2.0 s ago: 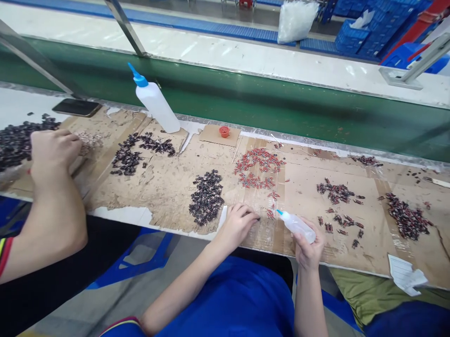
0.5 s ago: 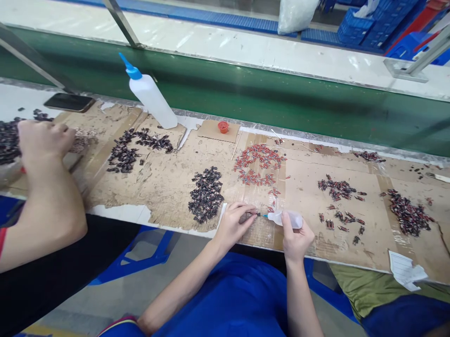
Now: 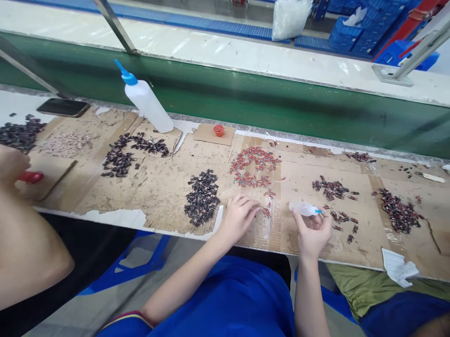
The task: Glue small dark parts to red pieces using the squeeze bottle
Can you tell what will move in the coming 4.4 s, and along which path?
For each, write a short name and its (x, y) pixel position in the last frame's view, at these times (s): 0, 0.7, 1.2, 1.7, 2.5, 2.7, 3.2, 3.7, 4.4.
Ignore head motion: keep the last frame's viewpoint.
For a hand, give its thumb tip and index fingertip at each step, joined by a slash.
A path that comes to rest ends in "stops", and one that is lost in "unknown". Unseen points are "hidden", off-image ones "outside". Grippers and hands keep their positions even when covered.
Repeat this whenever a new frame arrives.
small dark part: hidden hidden (252, 215) (256, 216) (252, 223) (250, 225) (251, 224) (247, 225) (314, 217)
small red piece: (266, 213) (266, 212) (265, 212) (263, 215) (256, 220) (254, 221) (255, 221) (251, 221) (318, 216)
left hand: (259, 209)/(261, 208) (276, 215)/(279, 218) (247, 215)/(249, 209) (252, 214)/(258, 216) (247, 222)/(253, 223) (243, 223)/(249, 224) (247, 226)/(253, 224) (242, 228)/(249, 226) (214, 189)/(229, 186)
right hand: (293, 209)/(311, 207) (284, 221)/(273, 218) (269, 217)/(270, 214) (260, 218)/(260, 215) (255, 226)/(253, 225) (254, 224)/(252, 224) (256, 228)/(252, 224) (252, 229)/(243, 223) (320, 219)/(316, 215)

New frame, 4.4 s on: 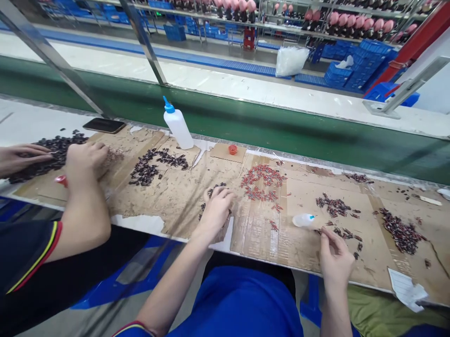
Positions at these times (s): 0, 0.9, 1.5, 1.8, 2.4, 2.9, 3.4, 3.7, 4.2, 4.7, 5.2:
small squeeze bottle with blue tip: (303, 220) (299, 225) (286, 222) (284, 221) (284, 220) (305, 215) (301, 214) stops
left hand: (226, 201)/(240, 199) (258, 221)/(264, 218) (257, 221)/(261, 216) (256, 222)/(261, 215) (257, 221)/(261, 216) (257, 220)/(262, 216) (249, 198)/(254, 201) (252, 199)/(256, 203) (262, 220)/(266, 218) (264, 219)/(266, 217) (266, 219)/(270, 220)
right hand: (323, 233)/(319, 230) (302, 225)/(299, 222) (285, 218)/(281, 222) (281, 218)/(279, 224) (282, 217)/(279, 222) (301, 217)/(307, 220) (291, 218)/(317, 214) (285, 231)/(294, 229) (277, 218)/(276, 222) (276, 220)/(277, 224) (273, 219)/(272, 217)

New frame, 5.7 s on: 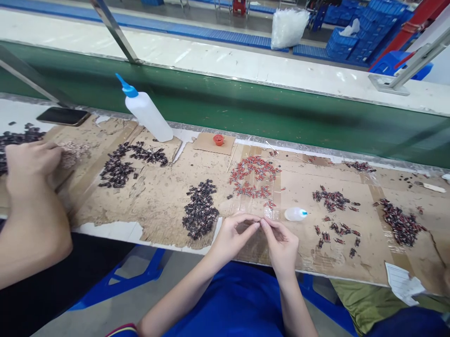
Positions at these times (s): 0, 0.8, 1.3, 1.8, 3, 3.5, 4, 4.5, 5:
small squeeze bottle with blue tip: (295, 214) (295, 214) (297, 212) (297, 222) (280, 221) (283, 221) (301, 214) (295, 207) (295, 207)
small dark part: (260, 221) (281, 227) hidden hidden hidden hidden hidden hidden hidden
small red piece: (263, 220) (285, 227) hidden hidden hidden hidden hidden hidden hidden
left hand: (260, 223)/(262, 223) (272, 232)/(272, 212) (230, 198)/(239, 198) (252, 221)/(255, 218) (252, 221)/(252, 217) (251, 221)/(252, 217) (258, 219)/(265, 222) (256, 218)/(262, 221) (251, 222)/(255, 218)
right hand: (261, 223)/(260, 219) (286, 232)/(287, 226) (288, 216)/(298, 211) (298, 222)/(297, 220) (278, 216)/(278, 223) (284, 216)/(283, 222) (291, 215)/(311, 216) (288, 220)/(306, 214) (273, 226)/(269, 219)

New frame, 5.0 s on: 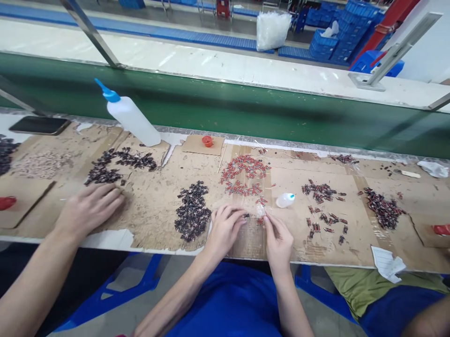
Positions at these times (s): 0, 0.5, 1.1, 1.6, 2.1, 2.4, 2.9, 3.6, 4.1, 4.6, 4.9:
small squeeze bottle with blue tip: (285, 200) (285, 200) (285, 200) (285, 200) (285, 200) (285, 199) (290, 215) (272, 214) (273, 213) (272, 213) (290, 209)
small dark part: (247, 215) (250, 214) (250, 217) (250, 218) (301, 211) hidden hidden hidden hidden hidden hidden
left hand: (244, 218)/(248, 214) (245, 215)/(249, 215) (247, 217)/(249, 217) (246, 220)/(250, 218) (228, 212)/(234, 207) (210, 210)/(215, 215) (249, 218)/(251, 211) (245, 217)/(247, 213) stops
right hand: (265, 220)/(261, 213) (254, 214)/(252, 216) (253, 217)/(251, 220) (252, 221)/(250, 218) (297, 214)/(302, 208) (274, 204)/(285, 195) (283, 216)/(284, 209) (266, 208)/(268, 214) (268, 208)/(270, 214) (266, 209)/(268, 213) (288, 208)/(291, 208)

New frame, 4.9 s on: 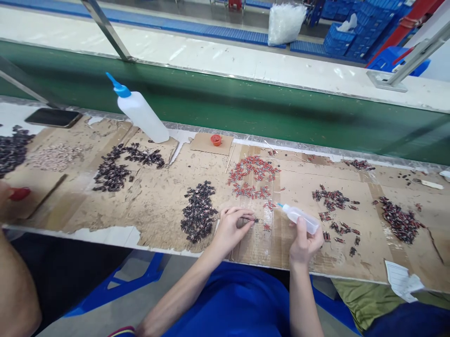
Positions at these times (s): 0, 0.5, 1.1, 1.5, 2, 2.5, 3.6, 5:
small dark part: (256, 221) (256, 221) (256, 222) (256, 222) (256, 224) (261, 229) (262, 232) (258, 240)
left hand: (251, 222)/(254, 218) (261, 222)/(267, 226) (257, 222)/(261, 225) (246, 220)/(251, 218) (253, 223)/(257, 224) (257, 228)/(263, 227) (258, 233)/(264, 231) (254, 239)/(260, 235)
right hand: (299, 217)/(301, 216) (286, 224)/(314, 218) (268, 233)/(266, 227) (271, 230)/(266, 227) (272, 228)/(268, 230) (271, 234)/(263, 232) (263, 234)/(261, 231) (260, 243)/(258, 235)

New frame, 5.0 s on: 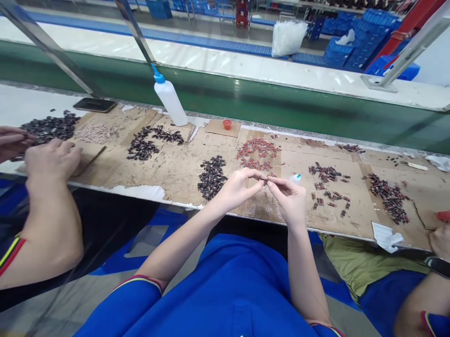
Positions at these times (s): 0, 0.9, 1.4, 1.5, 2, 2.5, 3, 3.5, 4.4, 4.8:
small squeeze bottle with blue tip: (295, 180) (295, 180) (292, 182) (295, 181) (296, 181) (303, 179) (291, 181) (286, 180) stops
small dark part: (265, 182) (324, 199) hidden hidden hidden hidden hidden hidden hidden hidden
small red piece: (267, 181) (327, 199) hidden hidden hidden hidden hidden hidden hidden hidden
small dark part: hidden hidden hidden hidden hidden (238, 172) (263, 185) stops
left hand: (262, 182)/(266, 182) (260, 188)/(265, 182) (224, 173)/(232, 172) (223, 176)/(233, 176) (238, 175)/(241, 177) (236, 172)/(238, 174) (259, 184)/(265, 184) (259, 185)/(261, 178) stops
right hand: (267, 183)/(265, 180) (327, 200)/(325, 198) (285, 183)/(292, 182) (288, 181)/(294, 182) (301, 180)/(296, 181) (306, 176)/(300, 177) (292, 180)/(287, 188) (283, 179)/(280, 186) stops

